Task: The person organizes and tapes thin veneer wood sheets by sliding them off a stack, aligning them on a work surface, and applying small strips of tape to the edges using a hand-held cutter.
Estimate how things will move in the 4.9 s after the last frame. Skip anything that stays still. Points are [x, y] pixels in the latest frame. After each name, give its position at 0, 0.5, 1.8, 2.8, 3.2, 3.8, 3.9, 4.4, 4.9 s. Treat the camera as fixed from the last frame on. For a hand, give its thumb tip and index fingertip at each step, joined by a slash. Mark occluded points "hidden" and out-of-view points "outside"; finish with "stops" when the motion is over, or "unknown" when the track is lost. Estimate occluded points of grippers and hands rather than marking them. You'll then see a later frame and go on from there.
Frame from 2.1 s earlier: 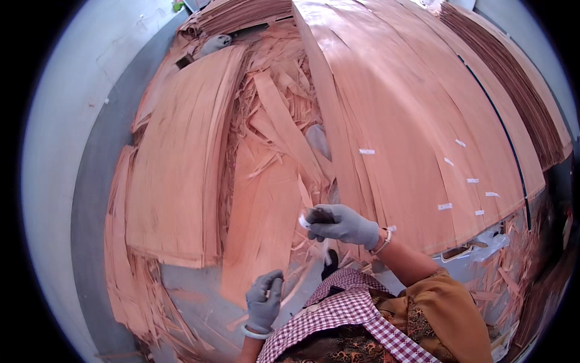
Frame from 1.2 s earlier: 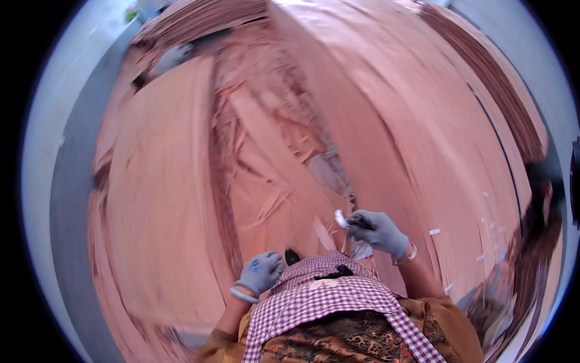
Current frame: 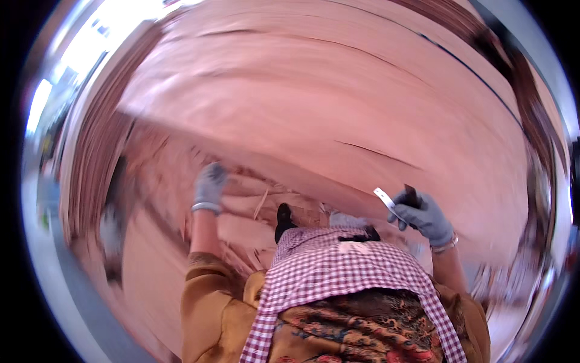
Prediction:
dark hand-held cutter: [411, 197] [386, 210] [390, 158] [403, 171] [424, 173] [370, 192] [376, 176] [350, 97] [355, 105]
long white tape strip: [387, 201] [368, 206] [380, 155] [392, 162] [392, 200] [353, 184] [361, 166] [340, 117] [343, 128]
left hand: [217, 167]/[224, 162] [189, 104]/[190, 108] [349, 156]/[358, 141] [362, 160]/[378, 153] [401, 176]/[414, 166] [396, 177]/[410, 167] [376, 165]/[389, 149] [298, 117]/[303, 96] [302, 102]/[308, 90]
right hand: [402, 209]/[397, 206] [373, 213]/[370, 208] [383, 162]/[382, 159] [396, 169]/[395, 166] [415, 173]/[418, 179] [363, 193]/[361, 196] [365, 175]/[362, 174] [341, 97]/[342, 101] [345, 109]/[349, 111]

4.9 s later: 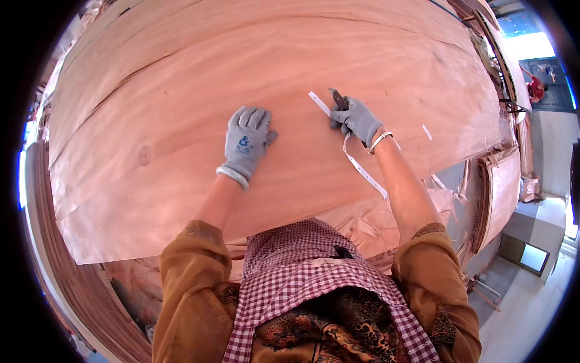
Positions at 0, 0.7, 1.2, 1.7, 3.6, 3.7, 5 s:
dark hand-held cutter: [340, 103] [335, 112] [318, 188] [177, 153] [260, 163] [254, 169] [117, 191]
long white tape strip: [343, 138] [347, 157] [281, 205] [173, 164] [248, 188] [242, 189] [124, 204]
left hand: [275, 132]/[270, 112] [320, 134]/[326, 115] [278, 157]/[278, 130] [172, 193]/[157, 172] [244, 159]/[250, 141] [247, 158]/[254, 140] [119, 206]/[114, 192]
right hand: [332, 114]/[335, 112] [332, 123]/[335, 124] [298, 209]/[292, 208] [174, 164]/[175, 160] [239, 159]/[244, 166] [236, 164]/[242, 170] [116, 200]/[122, 201]

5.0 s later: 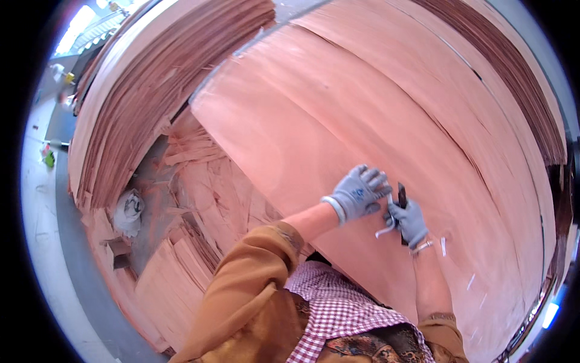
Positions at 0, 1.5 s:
dark hand-held cutter: [402, 203] [270, 73]
long white tape strip: [391, 216] [264, 84]
left hand: [377, 204]/[389, 190] [303, 130]/[300, 113]
right hand: [390, 203]/[390, 209] [268, 83]/[269, 82]

